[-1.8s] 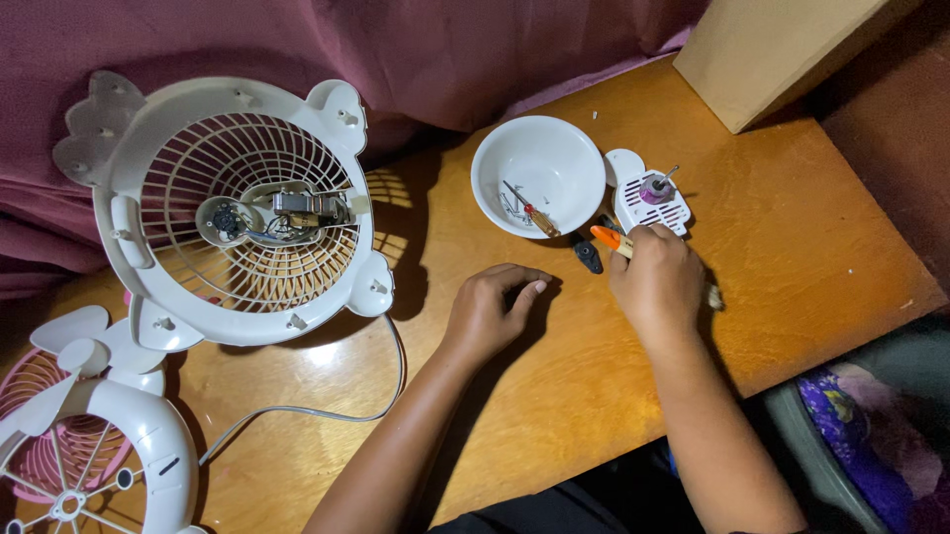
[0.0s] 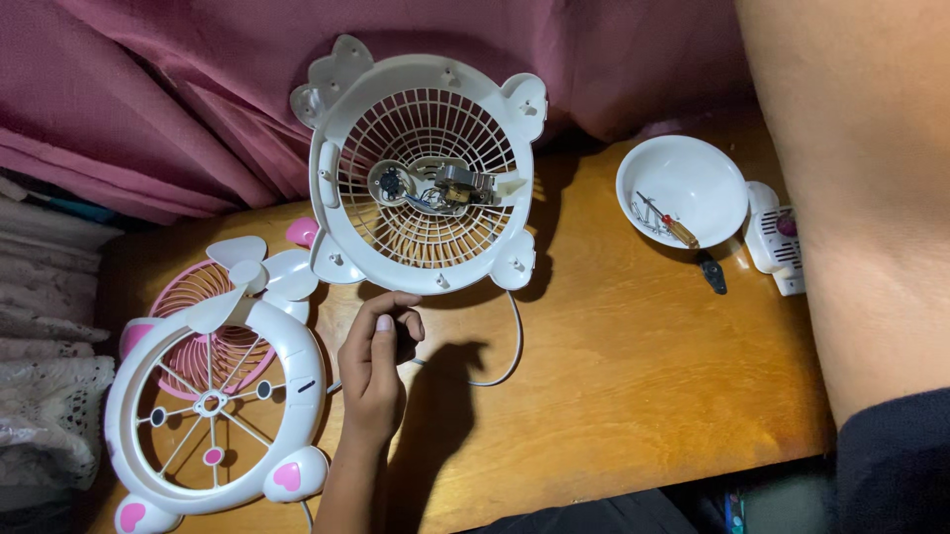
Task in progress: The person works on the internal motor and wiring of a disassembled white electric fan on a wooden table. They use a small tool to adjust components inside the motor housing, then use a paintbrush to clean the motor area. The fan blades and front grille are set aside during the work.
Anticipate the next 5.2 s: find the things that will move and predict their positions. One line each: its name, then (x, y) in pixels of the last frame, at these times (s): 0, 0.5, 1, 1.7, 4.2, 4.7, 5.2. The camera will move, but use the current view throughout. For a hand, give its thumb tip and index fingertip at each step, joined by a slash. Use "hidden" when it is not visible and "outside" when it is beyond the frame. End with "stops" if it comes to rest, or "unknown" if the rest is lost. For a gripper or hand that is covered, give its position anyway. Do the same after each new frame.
wooden paintbrush with orange tip: hidden hidden (472, 78) (590, 270) (358, 288) (358, 285) (435, 285)
small black motor bracket: (404, 340) (402, 340) (427, 312) (472, 282) (343, 318) (344, 317) (397, 303)
left hand: (387, 321)/(415, 303) (383, 316)/(409, 297) (418, 305)/(429, 286) (486, 299)/(464, 249) (368, 326)/(367, 321) (369, 326)/(368, 318) (413, 319)/(428, 316)

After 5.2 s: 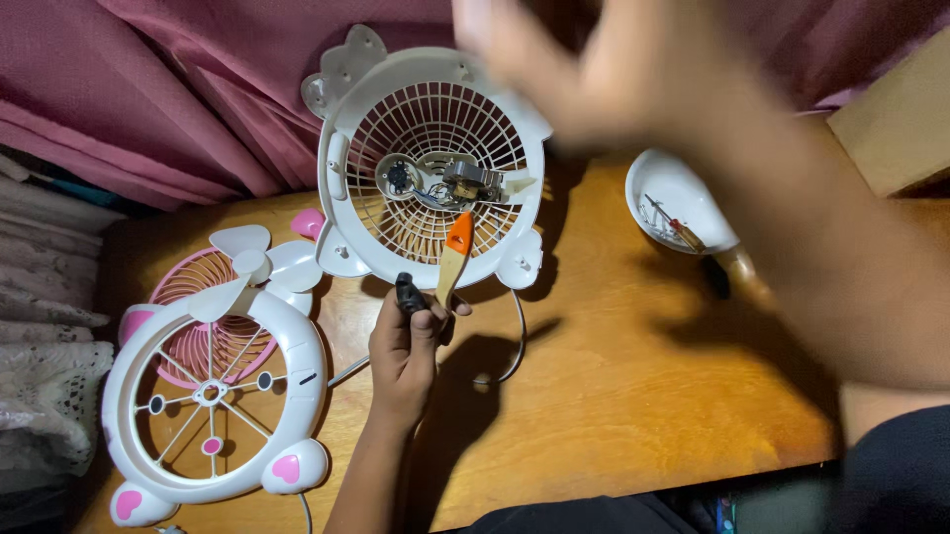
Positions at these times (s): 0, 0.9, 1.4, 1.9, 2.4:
wooden paintbrush with orange tip: (448, 276) (578, 266) (522, 323) (571, 292) (585, 291)
small black motor bracket: (408, 294) (459, 277) (469, 283) (478, 282) (470, 298)
left hand: (426, 310)/(441, 307) (462, 288)/(463, 256) (477, 296)/(462, 263) (483, 296)/(471, 264) (480, 299)/(474, 281)

